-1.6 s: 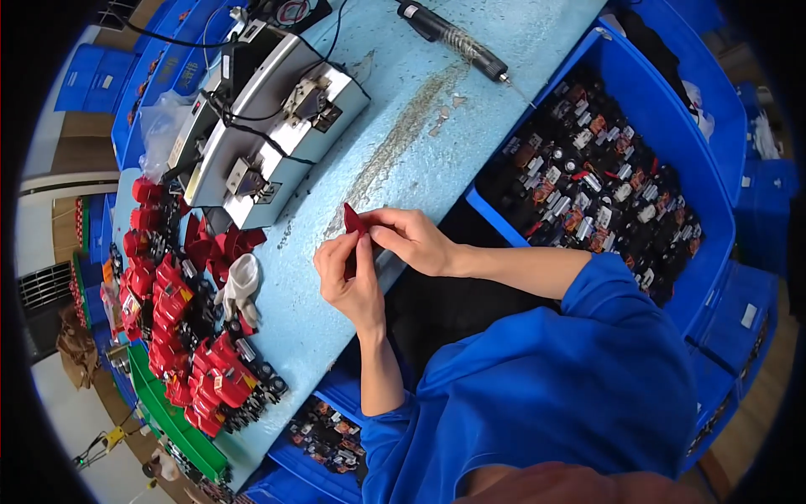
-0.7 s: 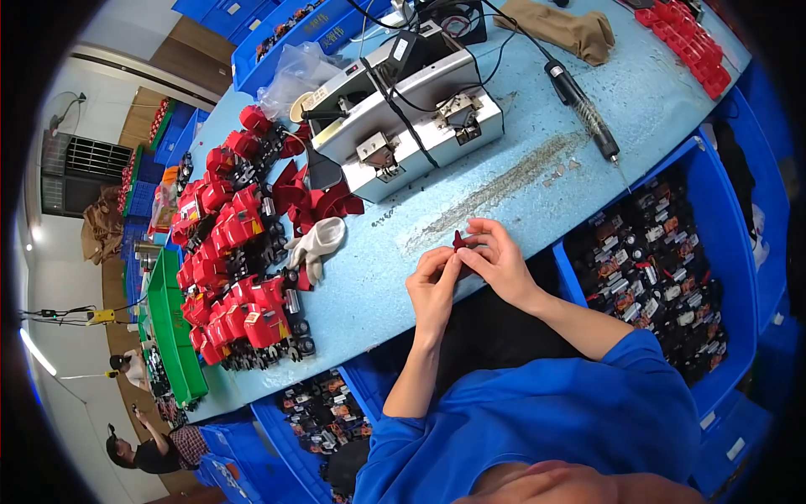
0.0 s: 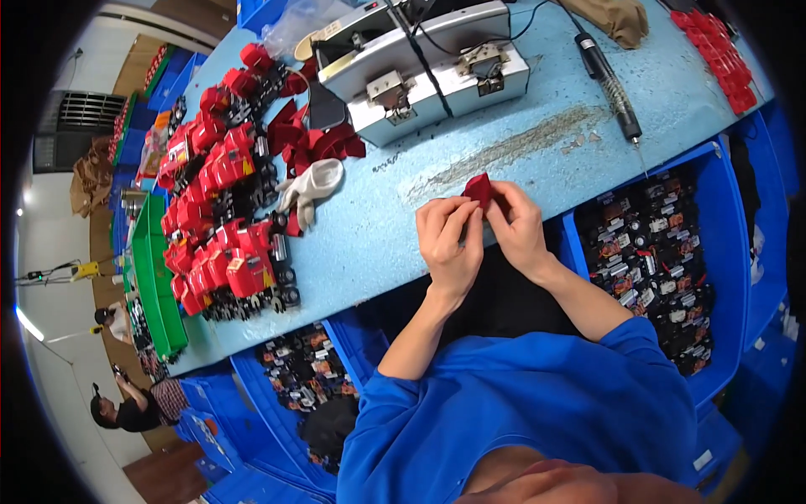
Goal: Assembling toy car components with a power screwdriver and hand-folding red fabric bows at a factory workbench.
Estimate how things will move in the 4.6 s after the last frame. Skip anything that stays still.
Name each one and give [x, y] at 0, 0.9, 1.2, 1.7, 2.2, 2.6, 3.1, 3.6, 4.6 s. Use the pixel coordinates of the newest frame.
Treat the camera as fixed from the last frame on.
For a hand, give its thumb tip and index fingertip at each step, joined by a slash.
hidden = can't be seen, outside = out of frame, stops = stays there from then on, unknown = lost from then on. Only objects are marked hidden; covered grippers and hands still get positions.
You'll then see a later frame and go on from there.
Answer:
dark red fabric bow: [479, 194] [482, 177] [482, 184] [493, 181] [488, 183] [490, 184] [507, 170] [505, 184] [523, 185]
left hand: [474, 212]/[472, 206] [454, 212]/[453, 204] [472, 218]/[472, 211] [481, 214]/[483, 201] [478, 216]/[479, 204] [479, 220]/[479, 204] [474, 205]/[471, 200] [498, 214]/[484, 199] [508, 228]/[503, 217]
right hand: [490, 201]/[487, 187] [506, 173]/[487, 165] [512, 175]/[486, 179] [523, 170]/[494, 172] [518, 172]/[493, 172] [517, 175]/[495, 174] [533, 166]/[514, 161] [523, 175]/[511, 160] [521, 183]/[498, 168]

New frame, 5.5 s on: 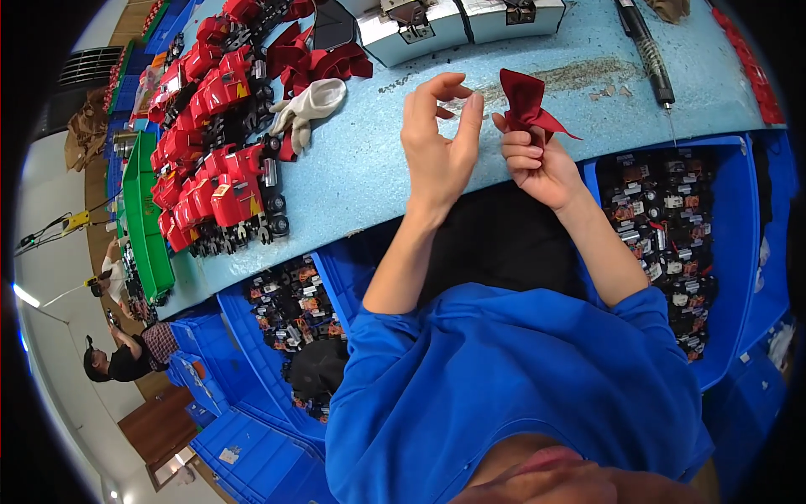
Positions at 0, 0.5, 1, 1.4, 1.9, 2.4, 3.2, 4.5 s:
dark red fabric bow: [525, 113] [506, 132] [490, 150] [491, 147] [490, 149] [493, 153] [497, 160] [494, 146]
left hand: [480, 102]/[463, 83] [479, 132]/[476, 121] [465, 172]/[458, 168] [473, 169]/[469, 155] [466, 151]/[467, 144] [465, 160]/[462, 151] [474, 176]/[474, 170] [471, 163]/[470, 160]
right hand: [525, 119]/[495, 117] [522, 132]/[521, 139] [510, 154]/[486, 133] [512, 141]/[497, 137] [508, 145]/[497, 136] [505, 162]/[499, 138] [507, 159]/[502, 151] [540, 126]/[510, 125]

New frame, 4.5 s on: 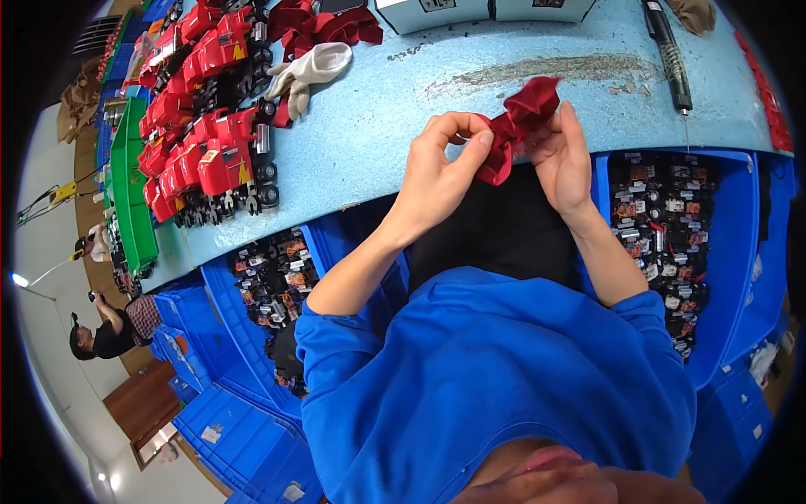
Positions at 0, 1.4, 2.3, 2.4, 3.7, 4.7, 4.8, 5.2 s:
dark red fabric bow: [510, 125] [505, 132] [521, 108] [521, 109] [473, 117] [465, 135] [466, 141] [458, 130]
left hand: [486, 140]/[484, 137] [486, 161]/[477, 159] [434, 137]/[436, 119] [443, 148]/[446, 127] [422, 120]/[435, 113] [425, 132]/[437, 125] [424, 129]/[440, 127] [414, 126]/[436, 127]
right hand: [561, 111]/[528, 106] [521, 129]/[516, 118] [535, 132]/[539, 118] [532, 137]/[536, 123] [562, 106]/[535, 93] [502, 149]/[508, 128] [499, 157]/[510, 144] [566, 110]/[530, 80]

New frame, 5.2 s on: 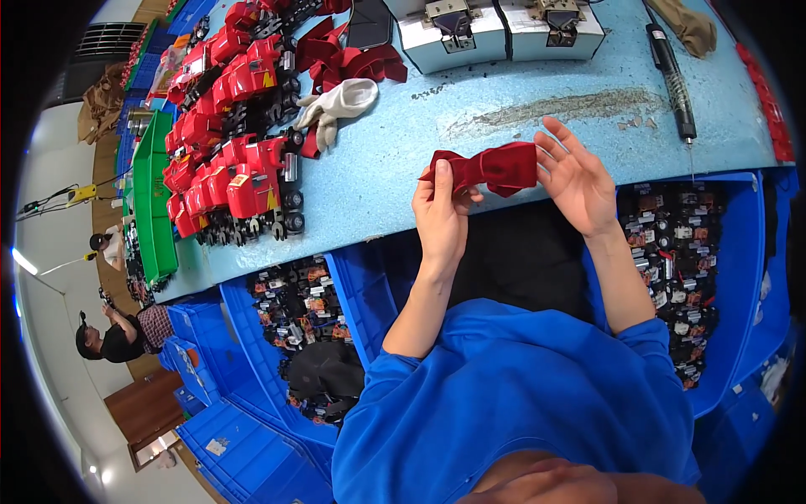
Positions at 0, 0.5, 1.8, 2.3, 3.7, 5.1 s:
dark red fabric bow: [479, 169] [494, 164] [523, 158] [521, 163] [508, 175] [509, 183]
left hand: [438, 164]/[458, 165] [457, 165]/[475, 166] [492, 168]/[467, 132] [493, 175]/[467, 133] [498, 153]/[487, 172] [489, 180]/[470, 190]
right hand: [578, 150]/[545, 120] [533, 174]/[528, 144] [557, 152]/[533, 152] [555, 156]/[526, 148] [524, 153]/[510, 161] [529, 171]/[519, 144]

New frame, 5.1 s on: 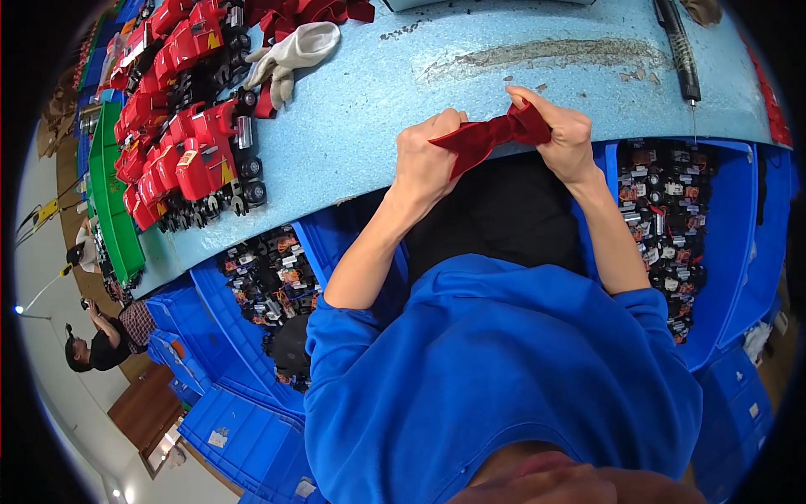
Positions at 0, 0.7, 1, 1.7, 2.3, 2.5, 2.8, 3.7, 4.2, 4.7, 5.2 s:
dark red fabric bow: [499, 131] [493, 117] [519, 125] [511, 137] [508, 159] [505, 157] [511, 161] [528, 114] [524, 81] [503, 50] [488, 51]
left hand: [475, 128]/[454, 140] [475, 128]/[453, 134] [497, 153]/[473, 112] [514, 118]/[514, 126] [511, 139]/[520, 130] [506, 138]/[512, 130] [508, 143]/[519, 141] [473, 105]/[466, 129] [470, 105]/[491, 130] [424, 72]/[436, 70] [446, 28]/[445, 23]
right hand: [520, 118]/[511, 89] [522, 105]/[516, 75] [545, 105]/[537, 69] [542, 143]/[530, 105] [562, 155]/[536, 131] [538, 187]/[531, 173] [553, 184]/[538, 172] [531, 124]/[522, 103] [540, 79]/[521, 74] [507, 47]/[484, 46] [485, 60]/[481, 56]

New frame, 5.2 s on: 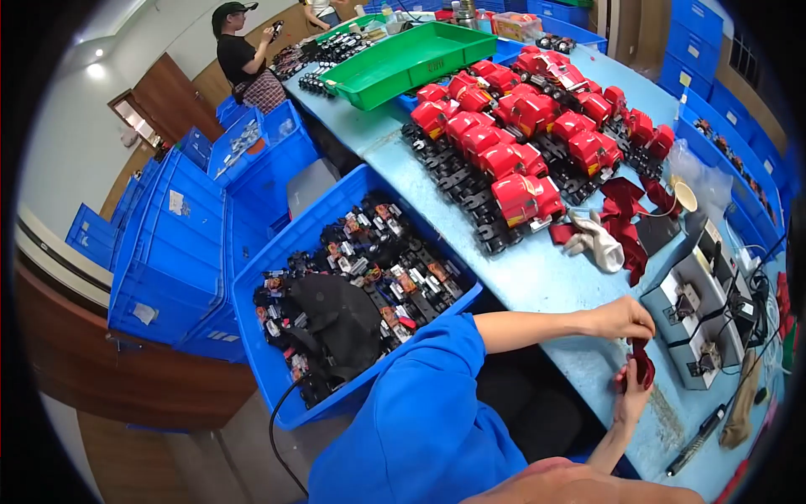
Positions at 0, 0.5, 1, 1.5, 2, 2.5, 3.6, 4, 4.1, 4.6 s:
dark red fabric bow: [641, 359] [654, 347] [650, 353] [649, 355] [632, 352] [633, 362] [617, 367] [620, 360] [624, 358] [647, 350]
left hand: [649, 334]/[649, 330] [661, 335]/[657, 334] [653, 334]/[660, 331] [654, 341]/[651, 337] [639, 342]/[647, 328] [626, 361]/[631, 350] [621, 361]/[624, 353] [629, 357]/[630, 347] [634, 352]/[636, 342] [645, 337]/[647, 332]
right hand: [633, 360]/[633, 355] [650, 351]/[647, 346] [647, 354]/[643, 349] [646, 359]/[642, 354] [653, 364]/[648, 350] [632, 372]/[639, 365] [630, 366]/[633, 360] [630, 362]/[632, 356] [634, 362]/[635, 356] [648, 367]/[657, 349]

